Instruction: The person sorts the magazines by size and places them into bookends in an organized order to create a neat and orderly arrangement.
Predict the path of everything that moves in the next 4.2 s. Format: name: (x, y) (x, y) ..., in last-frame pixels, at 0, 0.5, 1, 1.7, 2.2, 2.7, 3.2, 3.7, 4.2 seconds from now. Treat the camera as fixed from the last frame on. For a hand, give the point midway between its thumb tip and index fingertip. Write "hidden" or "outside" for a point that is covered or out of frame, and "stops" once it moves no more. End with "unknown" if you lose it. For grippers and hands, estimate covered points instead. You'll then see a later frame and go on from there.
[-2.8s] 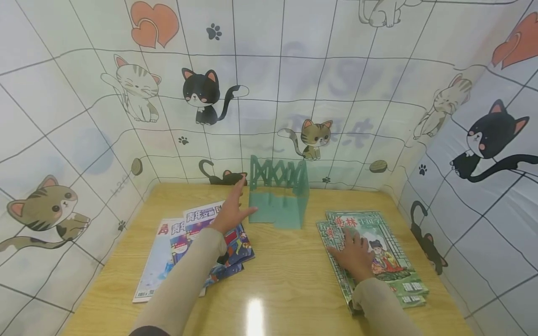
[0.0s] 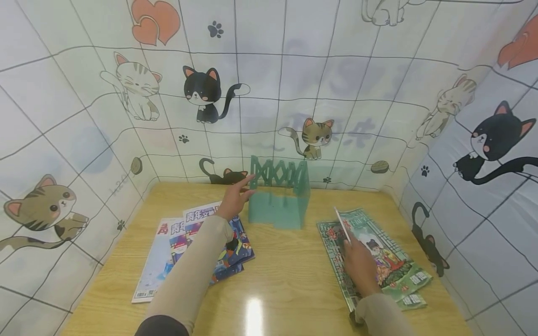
green illustrated magazine: (378, 246) (373, 245) (362, 242) (344, 230) (338, 226) (326, 232) (316, 224) (313, 210) (311, 202)
right hand: (350, 235) (351, 235) (352, 237) (352, 235) (351, 233) (345, 236) (332, 229) (327, 218) (322, 212)

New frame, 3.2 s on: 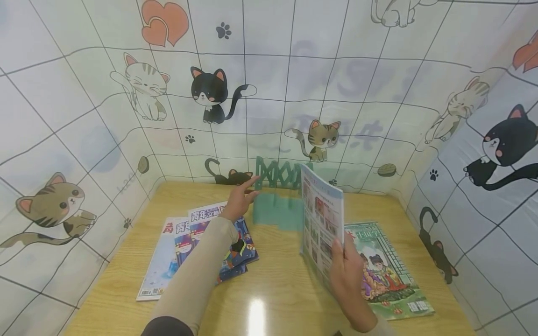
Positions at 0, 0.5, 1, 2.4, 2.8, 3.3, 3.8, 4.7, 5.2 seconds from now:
green illustrated magazine: (322, 227) (319, 212) (316, 204) (311, 195) (309, 194) (303, 191) stops
right hand: (338, 232) (333, 221) (328, 215) (316, 211) (312, 211) (308, 206) stops

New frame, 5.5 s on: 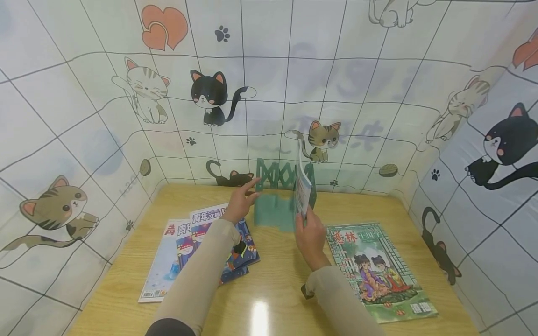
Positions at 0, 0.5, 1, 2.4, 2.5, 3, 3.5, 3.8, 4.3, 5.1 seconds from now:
right hand: (305, 208) (305, 214) (311, 224) (327, 245) (328, 247) (334, 250) (339, 251) (341, 253) (350, 255) (346, 245)

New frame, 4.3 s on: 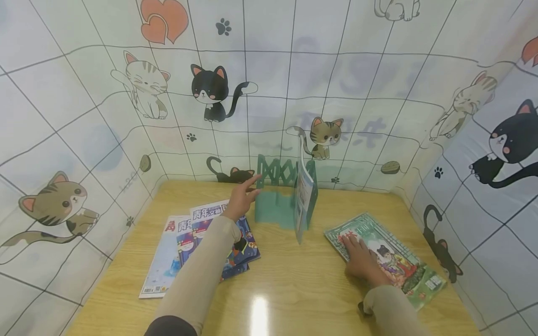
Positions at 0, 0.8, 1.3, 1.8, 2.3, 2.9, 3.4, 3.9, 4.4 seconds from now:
green illustrated magazine: (384, 260) (388, 261) (384, 263) (375, 260) (359, 252) (350, 237) (348, 242) (336, 242) (331, 230)
right hand: (351, 253) (347, 243) (347, 239) (349, 239) (352, 238) (359, 238) (363, 239) (356, 237) (349, 228)

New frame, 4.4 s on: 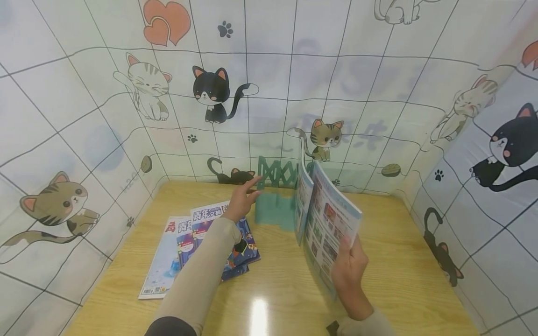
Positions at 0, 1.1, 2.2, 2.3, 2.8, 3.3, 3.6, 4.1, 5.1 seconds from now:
green illustrated magazine: (330, 231) (324, 216) (320, 210) (319, 210) (319, 208) (318, 204) (317, 200) (315, 198) (312, 195)
right hand: (348, 229) (333, 216) (328, 219) (328, 220) (325, 220) (323, 211) (320, 206) (318, 202) (315, 200)

